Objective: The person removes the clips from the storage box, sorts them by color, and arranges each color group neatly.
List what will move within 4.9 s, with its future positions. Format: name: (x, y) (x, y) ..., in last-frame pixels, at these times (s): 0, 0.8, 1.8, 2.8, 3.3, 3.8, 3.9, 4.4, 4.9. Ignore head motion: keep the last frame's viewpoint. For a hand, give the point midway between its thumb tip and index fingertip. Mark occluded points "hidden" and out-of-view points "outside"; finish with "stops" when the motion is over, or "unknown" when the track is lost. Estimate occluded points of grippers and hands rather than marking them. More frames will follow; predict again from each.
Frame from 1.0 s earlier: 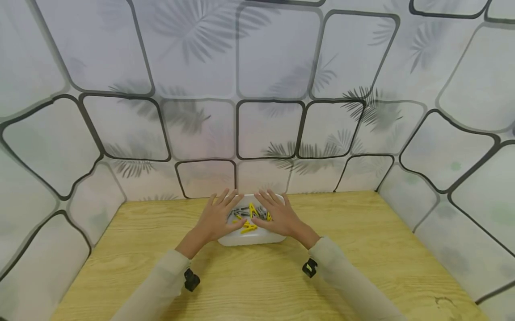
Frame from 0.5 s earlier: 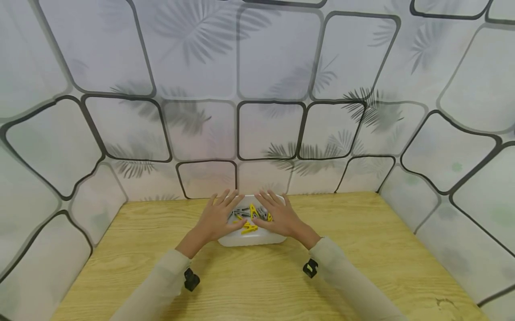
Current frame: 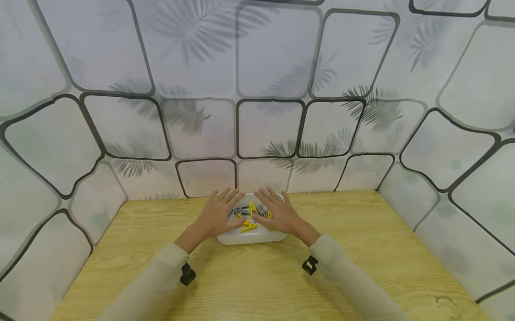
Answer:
left hand: (244, 206) (245, 218) (243, 220) (238, 221) (237, 223) (237, 221) (237, 221) (236, 218) (234, 212)
right hand: (254, 203) (274, 193) (287, 203) (286, 205) stops

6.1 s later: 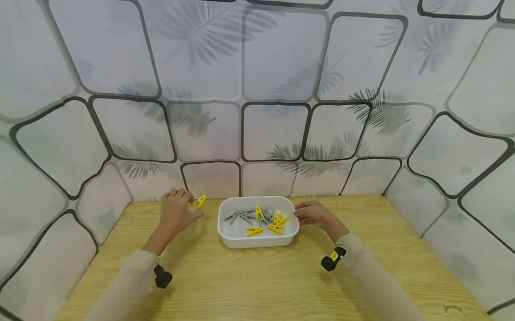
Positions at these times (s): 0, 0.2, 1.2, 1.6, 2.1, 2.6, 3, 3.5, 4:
yellow clothespin: (199, 202) (197, 208) (204, 215) stops
left hand: (197, 206) (195, 212) (204, 221) (204, 221) (204, 221) (204, 216) (208, 207) (230, 208) (245, 219)

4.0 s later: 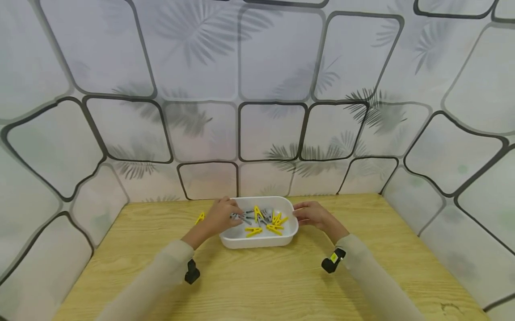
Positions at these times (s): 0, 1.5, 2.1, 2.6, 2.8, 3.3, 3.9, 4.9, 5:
yellow clothespin: (253, 232) (255, 231) (255, 227) (252, 215) (246, 211) (223, 202) (196, 205) (188, 216) (187, 216)
left hand: (243, 220) (246, 227) (246, 223) (241, 213) (236, 210) (214, 204) (187, 209) (182, 223) (182, 223)

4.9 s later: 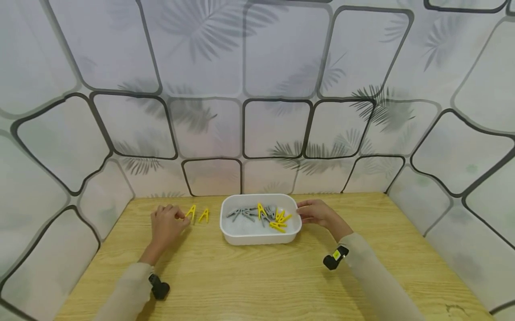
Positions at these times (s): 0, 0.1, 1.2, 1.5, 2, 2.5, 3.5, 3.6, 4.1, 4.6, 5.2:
left hand: (186, 219) (186, 219) (187, 222) (189, 223) (189, 221) (196, 210) (247, 201) (252, 203) (258, 213) (258, 217) (258, 218)

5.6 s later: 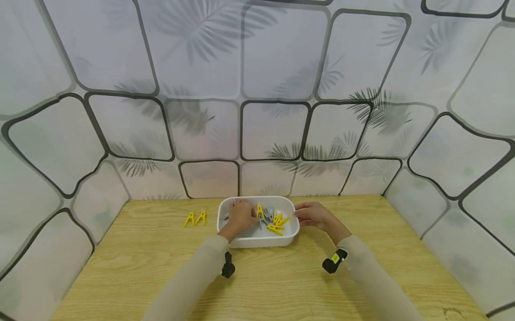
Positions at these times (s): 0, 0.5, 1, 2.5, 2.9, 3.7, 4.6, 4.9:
yellow clothespin: (260, 211) (262, 211) (265, 209) (224, 190) (198, 194) (176, 215) (179, 218) (180, 219)
left hand: (256, 220) (256, 217) (257, 214) (218, 197) (192, 202) (172, 221) (174, 225) (174, 226)

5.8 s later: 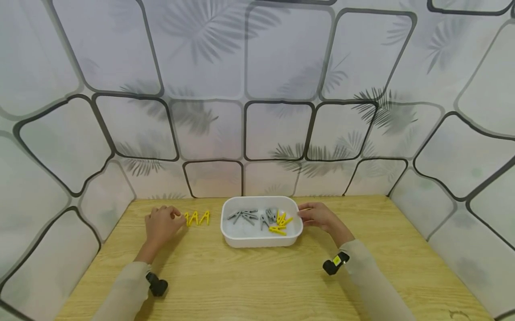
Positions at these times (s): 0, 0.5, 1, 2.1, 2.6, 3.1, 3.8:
left hand: (182, 217) (203, 206) (247, 204) (280, 228) (283, 230) (285, 230) (285, 226)

